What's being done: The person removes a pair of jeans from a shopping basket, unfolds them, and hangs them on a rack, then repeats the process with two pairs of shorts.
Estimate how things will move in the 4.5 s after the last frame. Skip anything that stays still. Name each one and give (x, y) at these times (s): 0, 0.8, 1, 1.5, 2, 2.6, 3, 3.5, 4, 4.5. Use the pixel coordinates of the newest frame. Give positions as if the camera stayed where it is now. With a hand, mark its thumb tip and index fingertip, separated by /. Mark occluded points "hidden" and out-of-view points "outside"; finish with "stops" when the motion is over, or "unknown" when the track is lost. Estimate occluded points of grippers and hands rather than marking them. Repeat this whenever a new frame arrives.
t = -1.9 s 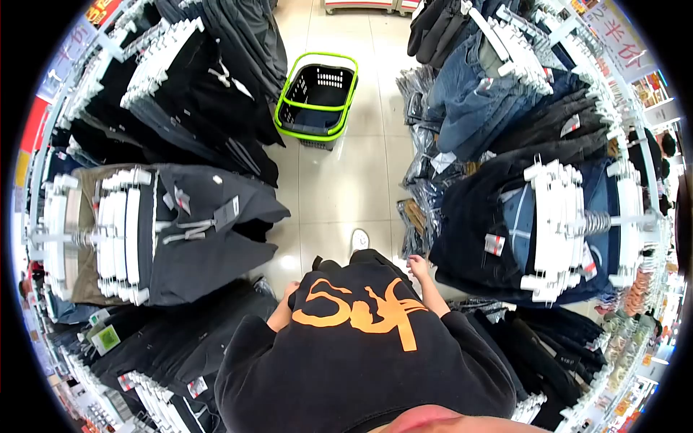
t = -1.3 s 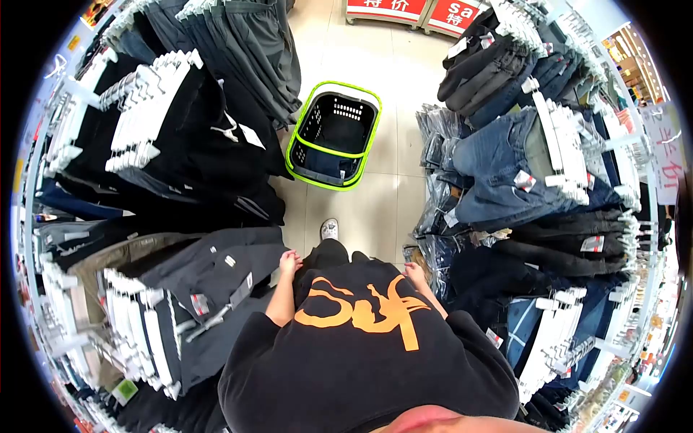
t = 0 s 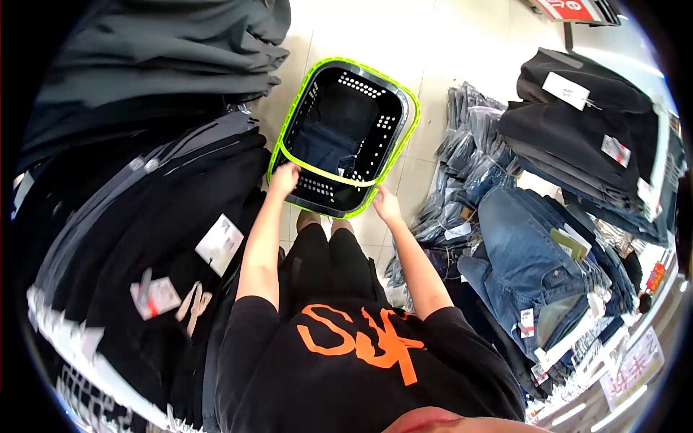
dark blue denim shorts: (325, 148) (321, 153) (323, 142) (378, 143) (435, 340) (442, 344) (448, 373) (432, 373) (454, 355) (436, 377)
left hand: (295, 170)/(298, 167) (339, 162)/(341, 153) (336, 155)/(338, 153) (346, 208)/(338, 206) (416, 407)/(389, 401) (429, 392)/(419, 399) (427, 398)/(477, 371) (466, 392)/(479, 394) (512, 414)/(517, 417) (484, 348)/(485, 345)
right hand: (374, 199)/(376, 185) (363, 188)/(360, 178) (366, 189)/(362, 175) (425, 173)/(420, 159) (491, 318)/(469, 310) (474, 346)/(471, 332) (460, 399)/(473, 392) (430, 365)/(451, 370) (412, 345)/(413, 345) (431, 403)/(433, 400)

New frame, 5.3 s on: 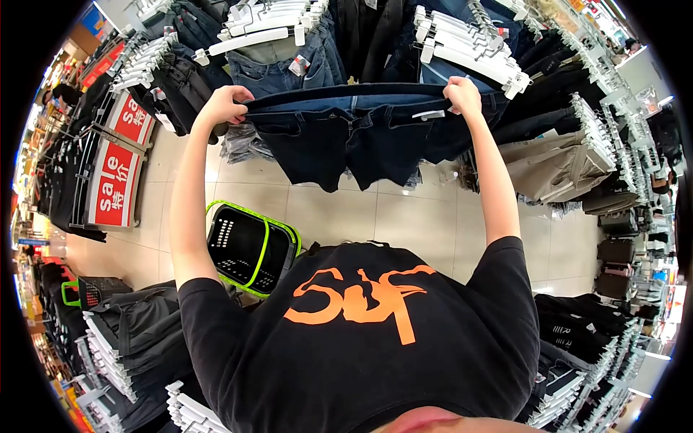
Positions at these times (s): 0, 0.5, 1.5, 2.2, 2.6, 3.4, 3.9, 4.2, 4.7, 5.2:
dark blue denim shorts: (352, 132) (356, 142) (365, 225) (376, 226) (391, 202) (413, 176) (420, 152) (422, 133) (432, 117) (445, 131)
left hand: (242, 109)/(251, 101) (257, 125)/(266, 114) (291, 187)/(315, 180) (281, 195)/(286, 186) (292, 165)/(298, 156) (320, 132)/(325, 126) (339, 112)/(342, 109) (343, 99)/(348, 94) (358, 89)/(361, 86) (382, 91)/(384, 91)
right hand: (449, 94)/(450, 96) (459, 124)/(462, 124) (445, 219)/(453, 210) (470, 215)/(477, 208) (500, 189)/(506, 185) (507, 191)/(509, 187) (504, 180)/(507, 176) (502, 169)/(507, 165) (506, 161)/(510, 157) (514, 167)/(516, 162)

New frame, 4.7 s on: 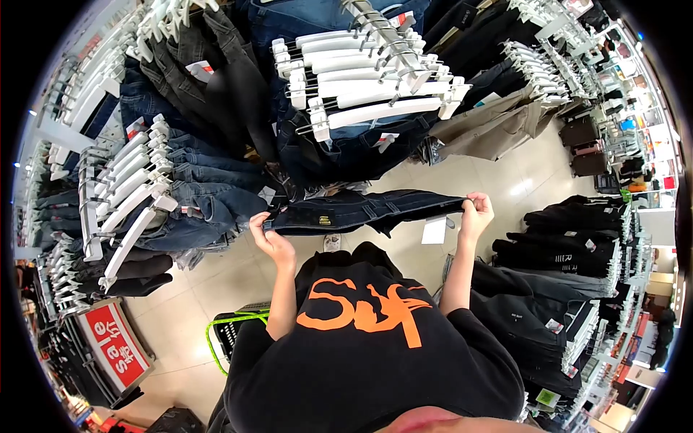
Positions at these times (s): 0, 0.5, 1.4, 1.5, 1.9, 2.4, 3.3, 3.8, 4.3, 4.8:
dark blue denim shorts: (366, 210) (388, 222) (397, 175) (392, 167) (378, 147) (374, 148) (368, 153) (345, 172) (339, 179) (333, 183)
white plastic clip hanger: (384, 111) (384, 111) (384, 111) (384, 111) (384, 111) (384, 111) (384, 111) (379, 118) (370, 125) (367, 129)
left hand: (268, 227)/(268, 217) (298, 235)/(298, 224) (306, 188)/(304, 187) (297, 179)/(294, 176) (279, 162)/(280, 156) (292, 155)/(291, 141) (322, 163)/(319, 153) (321, 173)/(312, 163) (315, 169)/(301, 168) (303, 164)/(296, 166)
right hand: (465, 201)/(468, 197) (474, 195)/(475, 189) (476, 139)/(474, 134) (471, 129)/(470, 125) (463, 121)/(461, 117) (463, 123)/(461, 119) (432, 130)/(432, 117) (321, 136)/(329, 114) (318, 152)/(331, 128) (323, 161)/(332, 135)

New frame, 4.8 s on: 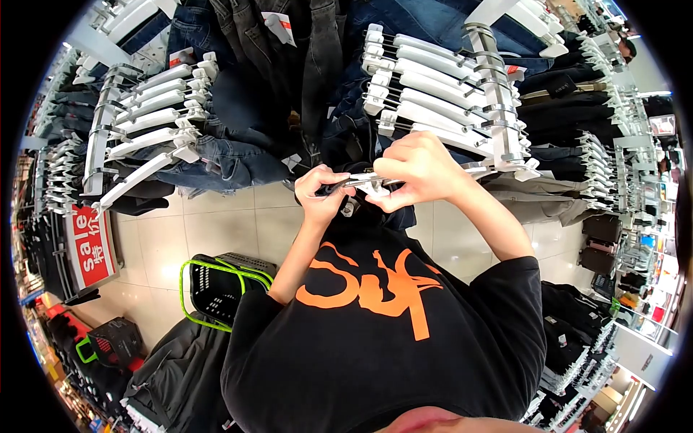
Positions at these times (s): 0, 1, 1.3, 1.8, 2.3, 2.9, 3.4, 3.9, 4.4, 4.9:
dark blue denim shorts: (374, 214) (374, 201) (388, 202) (421, 194) (463, 215) (470, 215) (466, 218) (461, 233) (446, 245) (455, 224)
white plastic clip hanger: (433, 179) (429, 172) (423, 169) (428, 164) (513, 203) (481, 184) (477, 179) (475, 196) (463, 196) (474, 186)
left hand: (352, 179)/(344, 179) (344, 178)/(345, 178) (348, 171)/(339, 163) (342, 145)/(340, 138) (509, 242)/(528, 222) (524, 215)/(513, 189) (526, 216)/(515, 191) (515, 239)/(509, 214) (505, 250)/(503, 226) (518, 232)/(516, 207)
right hand: (376, 195)/(399, 174) (387, 224)/(405, 200) (444, 208)/(445, 197) (501, 210)/(496, 197) (508, 207)/(506, 196) (515, 215)/(514, 202) (516, 214)/(517, 204) (503, 233)/(505, 225) (486, 245)/(485, 238) (502, 227)/(502, 224)

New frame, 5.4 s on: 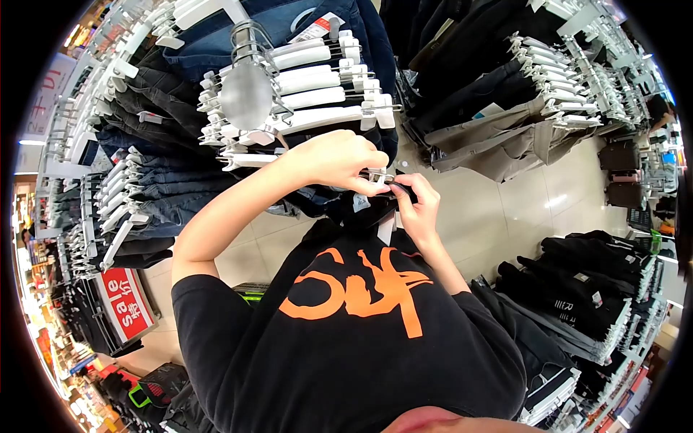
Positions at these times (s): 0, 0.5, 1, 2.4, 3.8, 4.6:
dark blue denim shorts: (341, 201) (341, 201) (318, 194) (263, 209) (273, 166) (355, 184)
white plastic clip hanger: (303, 165) (305, 161) (300, 155) (273, 172) (278, 161) (309, 177)
white hanger with dark denim shorts: (305, 120) (305, 120) (305, 120) (305, 120) (299, 151) (305, 141)
left hand: (379, 190)/(363, 168) (381, 181)/(374, 148) (236, 242)/(232, 237) (200, 178)/(220, 170) (230, 154)/(220, 149) (349, 167)/(349, 135)
right hand: (394, 185)/(398, 180) (408, 171)/(411, 165) (405, 166)/(405, 153) (297, 178)/(295, 158) (364, 118)/(361, 113) (391, 167)/(390, 155)

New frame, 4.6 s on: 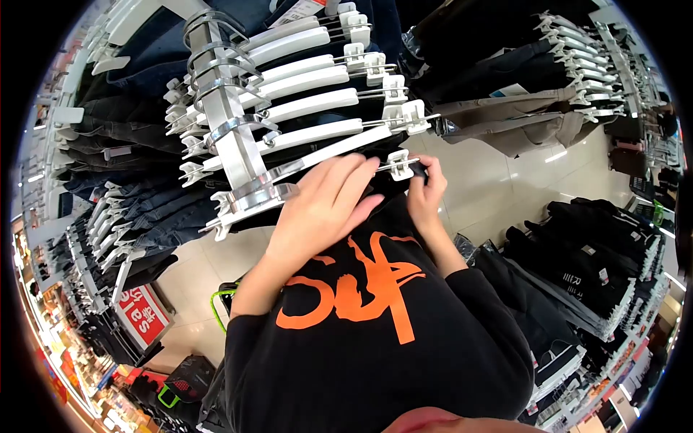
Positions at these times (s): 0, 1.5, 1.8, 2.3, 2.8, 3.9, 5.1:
dark blue denim shorts: (374, 195) (314, 207) (309, 223) (297, 226) (294, 228) (408, 205) (252, 175)
white plastic clip hanger: (319, 193) (316, 177) (300, 185) (303, 184) (301, 189) (459, 176) (268, 145)
white hanger with dark denim shorts: (314, 159) (314, 159) (314, 159) (314, 159) (314, 159) (288, 201) (277, 204)
left hand: (375, 197)/(374, 161) (365, 254)/(366, 254) (268, 245)/(264, 244) (236, 225)/(221, 215) (224, 229)/(210, 223) (252, 216)/(257, 202) (212, 187)/(200, 159)
right hand: (414, 172)/(413, 158) (428, 159)/(433, 159) (410, 156)/(432, 136) (329, 190)/(320, 174) (319, 196)/(314, 180) (433, 188)/(442, 180) (300, 189)/(312, 169)

